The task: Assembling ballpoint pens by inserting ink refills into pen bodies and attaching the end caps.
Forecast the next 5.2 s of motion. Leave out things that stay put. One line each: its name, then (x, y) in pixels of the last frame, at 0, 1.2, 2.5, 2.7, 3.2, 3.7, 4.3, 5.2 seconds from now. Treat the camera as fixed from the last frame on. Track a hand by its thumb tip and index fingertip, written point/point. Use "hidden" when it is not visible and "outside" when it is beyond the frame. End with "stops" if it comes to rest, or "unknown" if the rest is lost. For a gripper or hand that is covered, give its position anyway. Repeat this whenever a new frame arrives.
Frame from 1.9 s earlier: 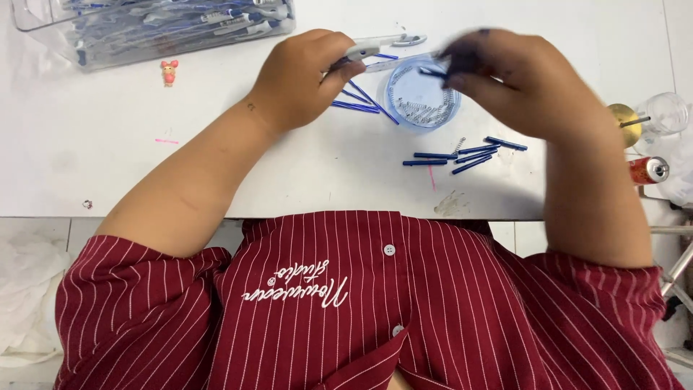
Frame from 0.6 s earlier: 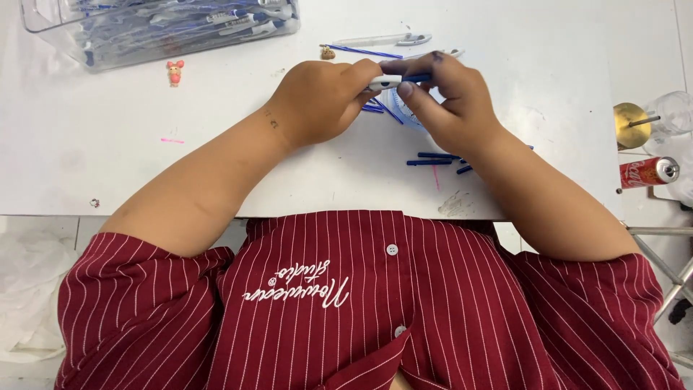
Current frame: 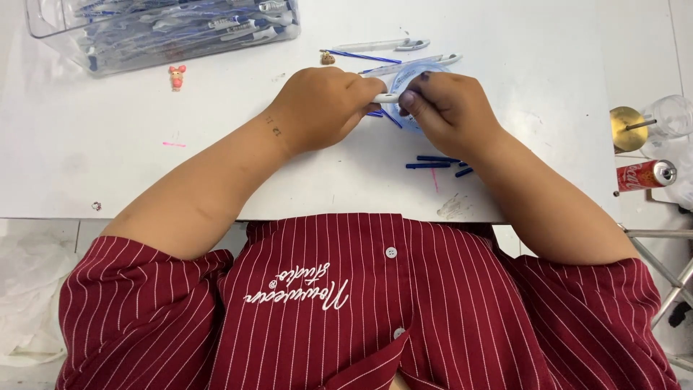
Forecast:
clear pen body with white clip: (412, 65) (412, 65) (395, 76) (386, 60) (376, 57) (376, 60) (374, 59) (381, 68)
left hand: (372, 104)/(372, 94) (345, 72)/(337, 32) (372, 87)/(391, 53) (364, 80)/(382, 53) (359, 75)/(356, 63) (358, 77)/(359, 70) (361, 79)/(354, 70) (363, 81)/(371, 64)
right hand: (410, 97)/(406, 109) (464, 35)/(465, 29) (425, 62)/(419, 51) (433, 66)/(431, 44) (421, 100)/(421, 92) (431, 98)/(408, 85) (423, 99)/(424, 88) (435, 69)/(431, 62)

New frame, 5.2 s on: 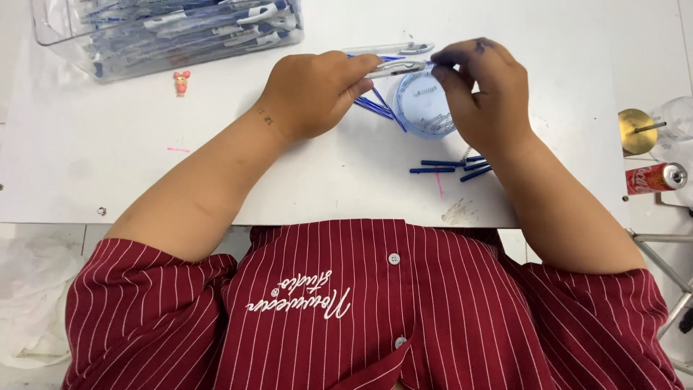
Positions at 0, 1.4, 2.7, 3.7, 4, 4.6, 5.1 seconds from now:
clear pen body with white clip: (384, 69) (381, 69) (379, 86) (358, 31) (373, 46) stops
thin blue ink refill: hidden hidden hidden (451, 33) (458, 30) (471, 18) (465, 27)
round blue tub of springs: (428, 104) (428, 104) (436, 88) (450, 91) stops
left hand: (366, 81)/(375, 64) (370, 113)/(352, 85) (346, 106)/(351, 97) (362, 72)/(341, 60) (368, 71)/(347, 66) (365, 68)/(349, 66) (364, 66)/(350, 65)
right hand: (440, 69)/(435, 62) (411, 101)/(418, 52) (414, 94)/(414, 65) (495, 26)/(487, 29) (514, 22)/(502, 27) (529, 16)/(516, 20) (522, 20)/(507, 27)

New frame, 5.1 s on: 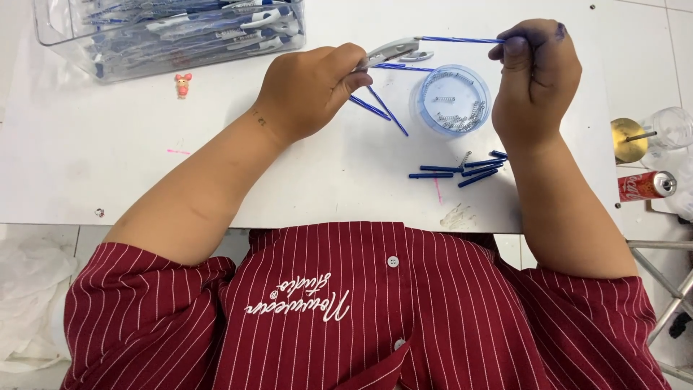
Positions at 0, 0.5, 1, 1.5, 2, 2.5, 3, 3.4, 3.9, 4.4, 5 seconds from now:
clear pen body with white clip: (375, 56) (373, 56) (381, 77) (372, 59) (373, 59) (376, 63) (380, 77) (381, 79) (382, 85) (386, 94) (383, 96)
thin blue ink refill: (466, 40) (464, 42) (427, 73) hidden hidden hidden hidden hidden hidden hidden hidden
dark blue end cap: (430, 175) (430, 175) (430, 175) hidden hidden hidden (431, 98) (438, 83) (452, 81) hidden hidden
left hand: (367, 75)/(353, 74) (364, 73)/(350, 71) (370, 89)/(358, 84) (361, 75)/(344, 81) (362, 76)/(346, 81) (365, 82)/(354, 81) (369, 91)/(369, 82) (369, 92)/(368, 85) (371, 97)/(375, 86) (378, 106)/(374, 98) (377, 106)/(373, 101)
right hand: (520, 35)/(507, 41) (520, 35)/(507, 41) (442, 86)/(451, 38) (409, 180)/(407, 162) (408, 169)/(409, 156) (410, 142)/(406, 134) (430, 98)/(424, 92) (447, 85)/(433, 68) (445, 87)/(451, 70) (435, 92)/(439, 89) (434, 95)/(431, 106)

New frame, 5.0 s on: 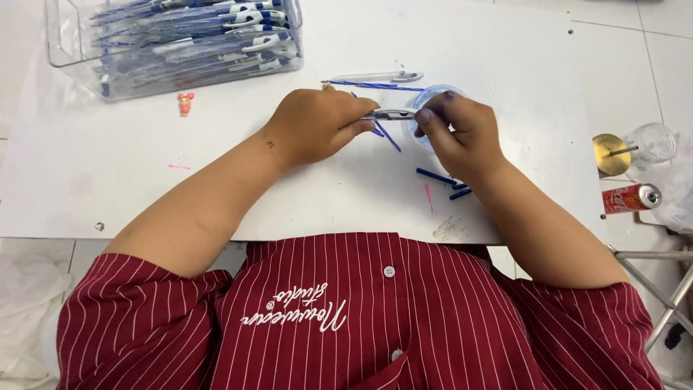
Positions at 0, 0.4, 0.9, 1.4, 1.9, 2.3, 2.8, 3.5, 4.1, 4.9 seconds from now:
dark blue end cap: hidden hidden (418, 112) (420, 110) hidden hidden hidden (425, 107) (421, 96) (422, 97)
left hand: (371, 123)/(368, 118) (369, 120)/(370, 113) (365, 121)/(367, 114) (367, 119)/(373, 105) (365, 121)/(373, 107) (367, 120)/(373, 106) (366, 122)/(377, 107) (367, 117)/(373, 101) (362, 111)/(371, 94) (366, 111)/(373, 93)
right hand: (425, 113)/(422, 123) (431, 106)/(421, 126) (427, 111)/(421, 119) (431, 105)/(423, 117) (428, 112)/(421, 118) (430, 107)/(422, 120) (426, 111)/(419, 125) (437, 101)/(429, 115) (430, 105)/(430, 96) (436, 102)/(435, 98)

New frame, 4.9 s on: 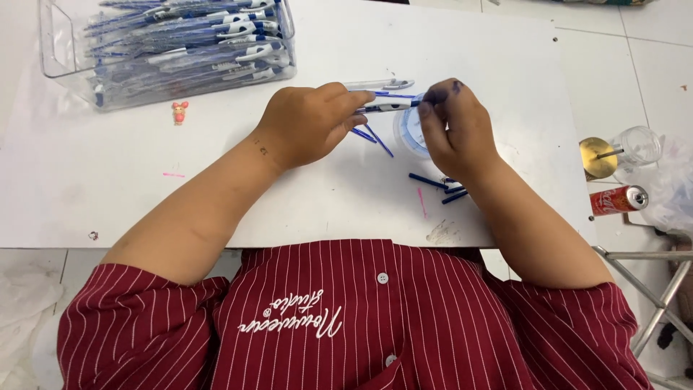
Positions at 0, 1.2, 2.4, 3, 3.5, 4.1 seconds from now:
clear pen body with white clip: (371, 85) (371, 85) (371, 85) (357, 97) (374, 90) (378, 84)
left hand: (361, 117)/(367, 99) (313, 67)/(310, 28) (341, 107)/(349, 78) (305, 103)/(331, 100) (324, 99)/(349, 91) (320, 97)/(348, 86)
right hand: (429, 107)/(428, 103) (442, 80)/(432, 75) (418, 103)/(420, 82) (429, 125)/(430, 120) (432, 94)/(430, 91) (435, 85)/(432, 81)

